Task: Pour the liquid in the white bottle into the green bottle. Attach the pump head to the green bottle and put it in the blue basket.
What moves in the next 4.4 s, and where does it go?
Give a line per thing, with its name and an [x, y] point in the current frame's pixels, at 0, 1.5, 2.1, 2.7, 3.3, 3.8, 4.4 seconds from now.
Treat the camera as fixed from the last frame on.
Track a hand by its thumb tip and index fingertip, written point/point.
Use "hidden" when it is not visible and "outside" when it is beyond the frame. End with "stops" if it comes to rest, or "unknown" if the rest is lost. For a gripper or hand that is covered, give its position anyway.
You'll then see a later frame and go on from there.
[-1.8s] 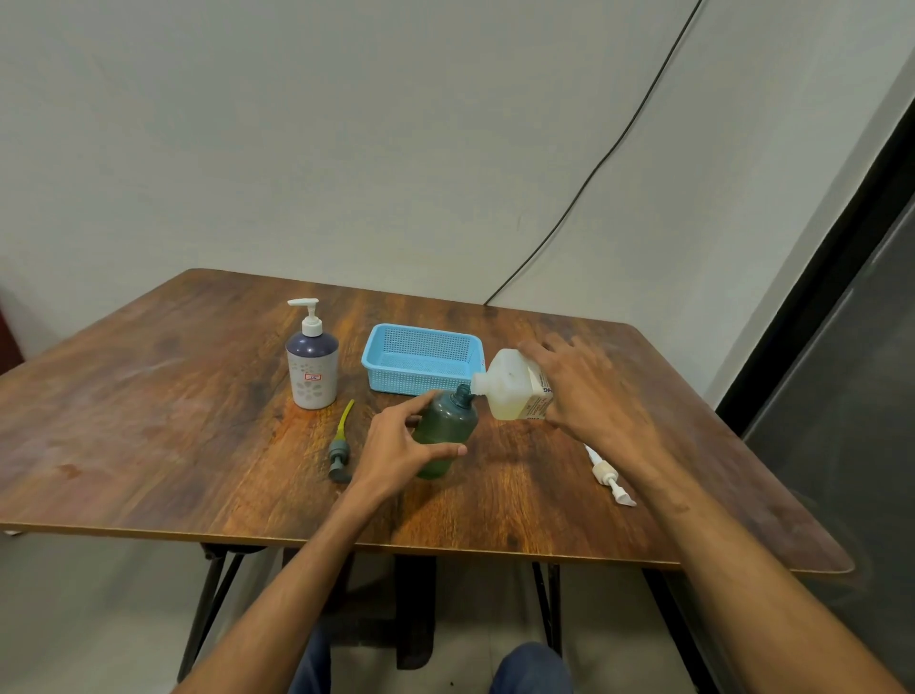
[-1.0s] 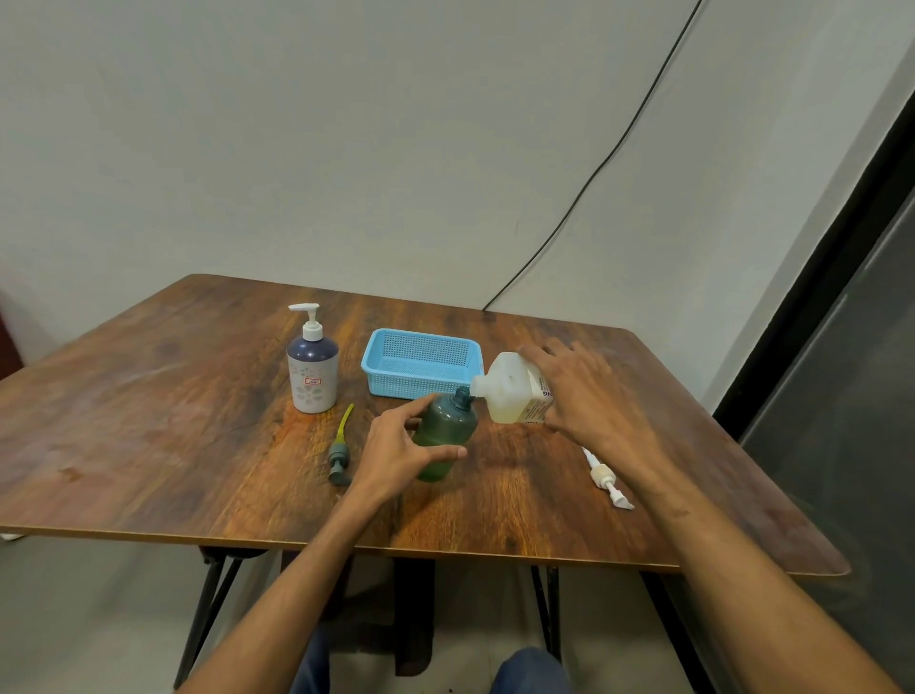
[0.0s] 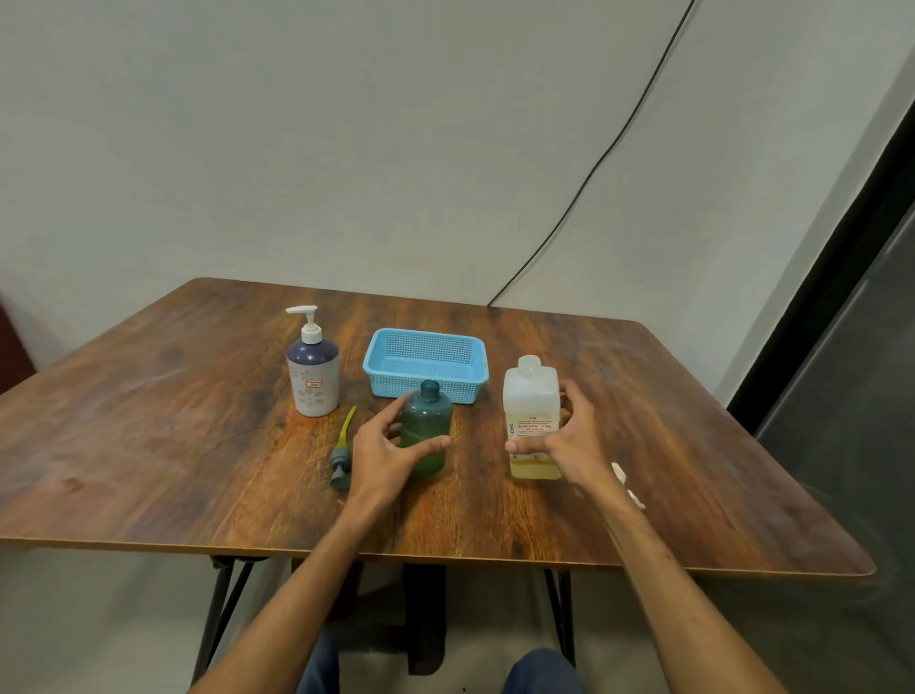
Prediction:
green pump head with yellow tube: [340, 458] [340, 458] [339, 465] [352, 366] [407, 304] [427, 374] [428, 381]
left hand: [449, 441]/[407, 391] [356, 414]/[361, 377] [330, 468]/[364, 447] [357, 381]/[357, 352] [412, 315]/[402, 294] [435, 390]/[428, 367] [434, 398]/[427, 375]
right hand: [504, 444]/[542, 385] [486, 426]/[503, 418] [394, 454]/[434, 406] stops

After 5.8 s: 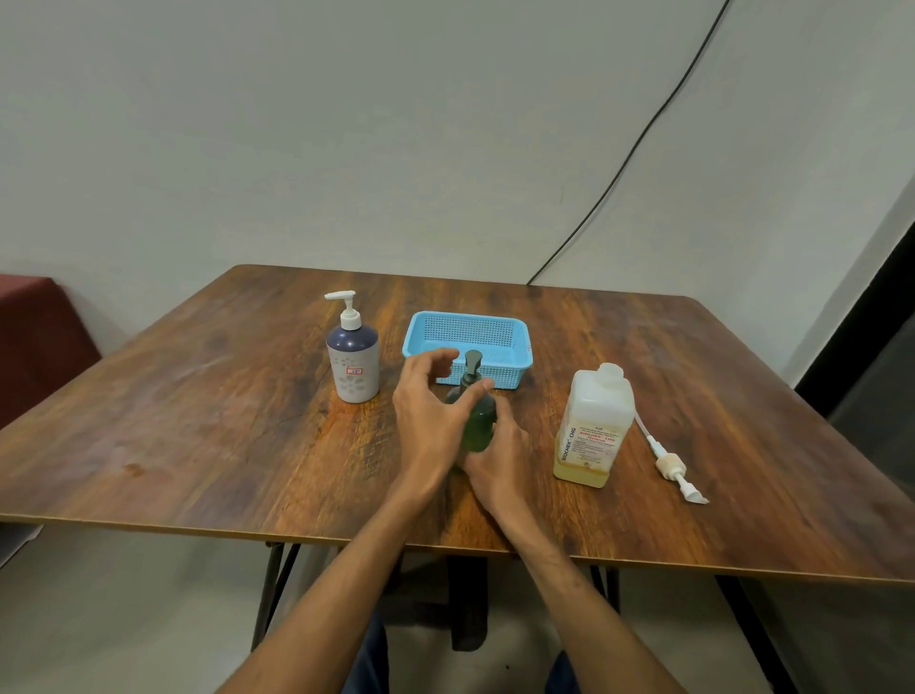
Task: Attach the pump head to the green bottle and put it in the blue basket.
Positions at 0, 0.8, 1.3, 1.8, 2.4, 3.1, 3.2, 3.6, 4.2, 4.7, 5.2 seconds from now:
green bottle: [476, 425] [478, 425] [478, 426] [477, 426] [477, 426] [469, 427] [470, 428] [466, 429] [439, 311] [436, 328] [432, 330]
green pump head with yellow tube: [470, 372] [476, 369] [477, 369] [476, 371] [476, 371] [474, 371] [475, 373] [472, 371] [445, 256] [439, 289] [434, 295]
left hand: [486, 378]/[456, 353] [479, 386]/[469, 361] [484, 383]/[471, 362] [493, 386]/[472, 365] [488, 387]/[472, 360] [484, 395]/[476, 365] [482, 405]/[466, 356] [455, 434]/[449, 387] [429, 315]/[422, 281] [426, 335]/[422, 308] [427, 341]/[421, 311]
right hand: [445, 438]/[480, 393] [448, 438]/[479, 394] [445, 441]/[480, 392] [445, 440]/[479, 392] [447, 442]/[478, 394] [443, 445]/[478, 395] [443, 447]/[477, 394] [457, 445]/[478, 391] [432, 325]/[451, 294] [435, 345]/[446, 321] [434, 349]/[450, 322]

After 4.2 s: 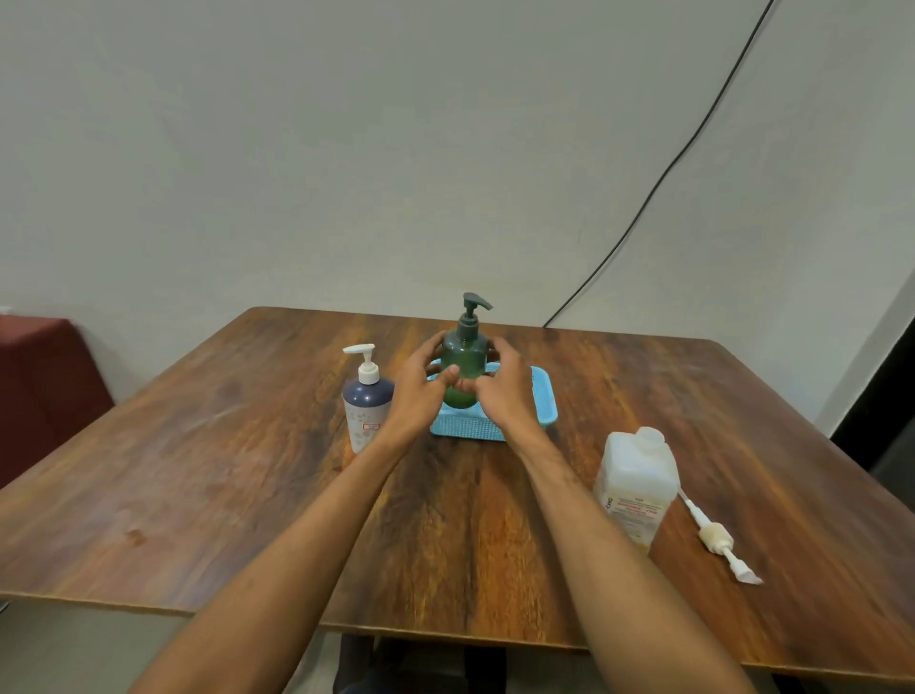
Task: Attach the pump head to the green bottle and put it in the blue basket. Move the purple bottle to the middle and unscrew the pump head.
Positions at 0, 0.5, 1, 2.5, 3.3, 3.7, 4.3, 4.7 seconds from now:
green bottle: [463, 366] [457, 376] [454, 380] [456, 406] stops
green pump head with yellow tube: [470, 310] [461, 340] [456, 347] stops
purple bottle: [367, 414] [367, 414] [367, 414] [450, 456] [480, 490] stops
white pump head with thin tube: [366, 365] [366, 365] [366, 365] [452, 397] [485, 432] stops
left hand: [452, 370]/[444, 334] [447, 388]/[442, 358] [447, 394]/[441, 362] [458, 467]/[426, 408] [488, 449]/[481, 411] [503, 451]/[487, 425] [508, 450]/[486, 424] [495, 443]/[484, 417]
right hand: [455, 380]/[474, 347] [456, 398]/[466, 372] [455, 403]/[470, 373] [453, 465]/[469, 404] [455, 509]/[496, 443] stops

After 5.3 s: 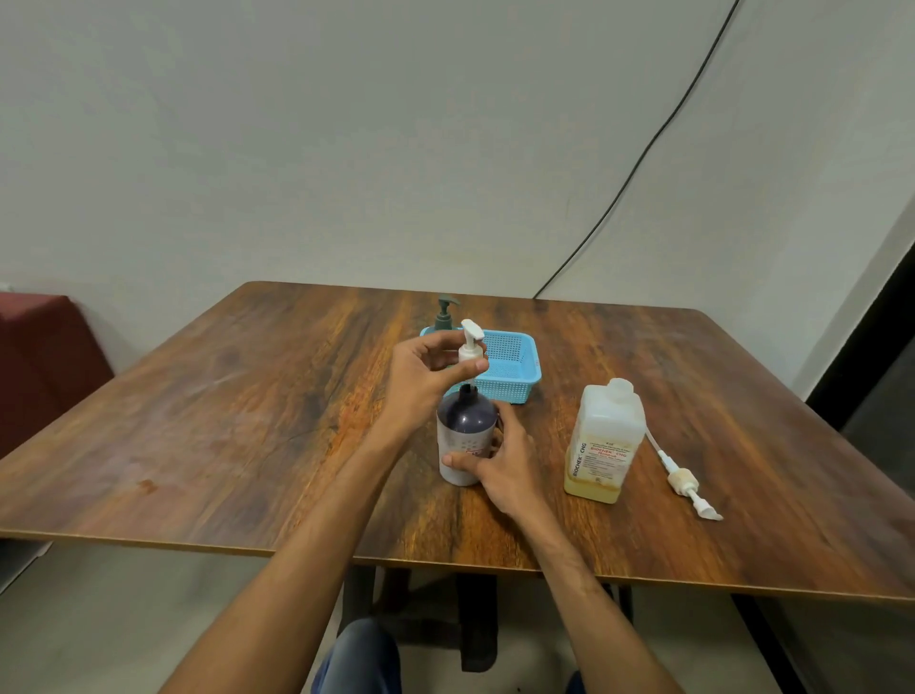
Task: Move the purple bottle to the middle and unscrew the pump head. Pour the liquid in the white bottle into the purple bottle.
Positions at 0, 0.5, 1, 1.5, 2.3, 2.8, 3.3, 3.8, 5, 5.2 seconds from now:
white translucent bottle: [605, 441] [605, 441] [605, 441] [605, 441] [605, 441] [605, 441] [605, 441] [605, 441] [580, 404] [575, 391]
purple bottle: [466, 436] [465, 437] [467, 437] [465, 437] [464, 437] [466, 437] [465, 436] [469, 438] [484, 424] [488, 417]
white pump head with thin tube: [470, 345] [455, 329] [435, 319] [392, 333] [389, 472] stops
left hand: [481, 364]/[473, 341] [470, 346]/[452, 323] [456, 333]/[436, 311] [414, 345]/[397, 322] [388, 483]/[404, 460] [371, 477]/[405, 457] [390, 441]/[410, 412] [481, 449]/[440, 404] [520, 434]/[466, 378] [523, 432]/[471, 372]
right hand: [444, 454]/[483, 395] [442, 456]/[479, 396] [440, 456]/[477, 398] [441, 457]/[477, 398] [442, 458]/[480, 400] [444, 457]/[481, 399] [436, 477]/[488, 405] [592, 450]/[639, 445] [552, 439]/[596, 369] [555, 431]/[586, 357]

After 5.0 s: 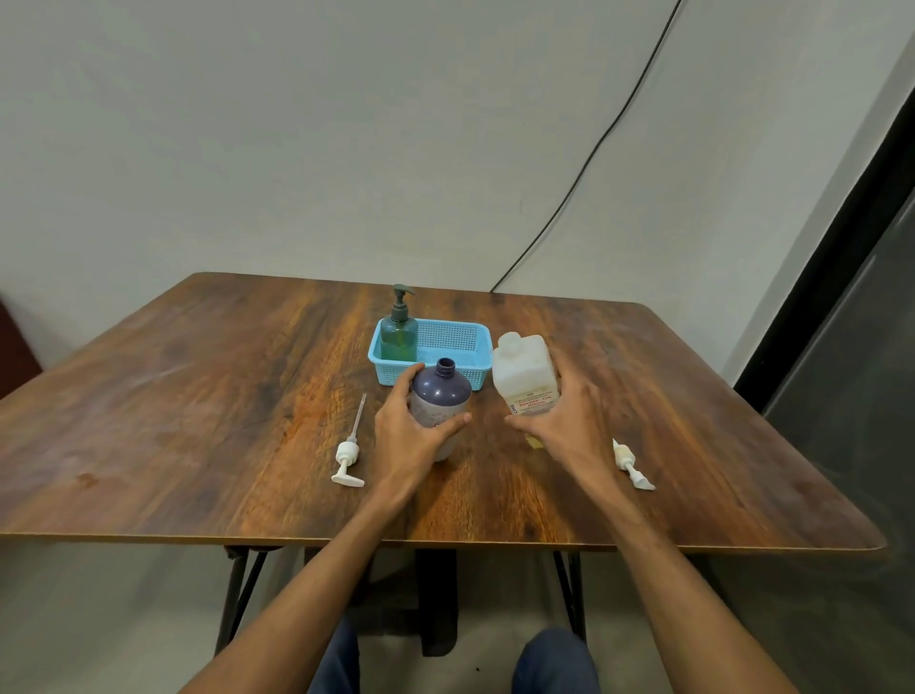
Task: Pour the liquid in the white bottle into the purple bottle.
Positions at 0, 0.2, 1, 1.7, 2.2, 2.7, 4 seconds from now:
white translucent bottle: [528, 386] [523, 375] [529, 364] [534, 357] stops
right hand: [502, 419]/[542, 353] [505, 412]/[533, 342] [544, 392]/[537, 323] [541, 396]/[537, 319] stops

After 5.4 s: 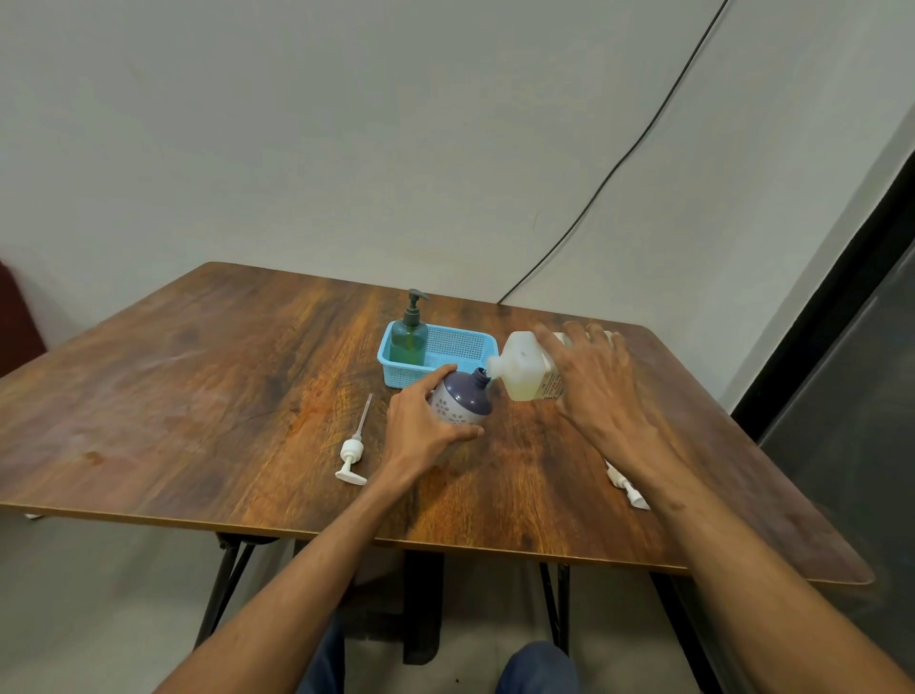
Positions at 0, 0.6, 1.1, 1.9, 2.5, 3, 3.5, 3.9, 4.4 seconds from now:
right hand: [551, 402]/[542, 328] [554, 396]/[542, 324] [552, 398]/[540, 326] [554, 397]/[540, 324] [552, 399]/[539, 328] [552, 395]/[539, 325] [553, 392]/[540, 322] [551, 393]/[534, 324] [541, 393]/[524, 324]

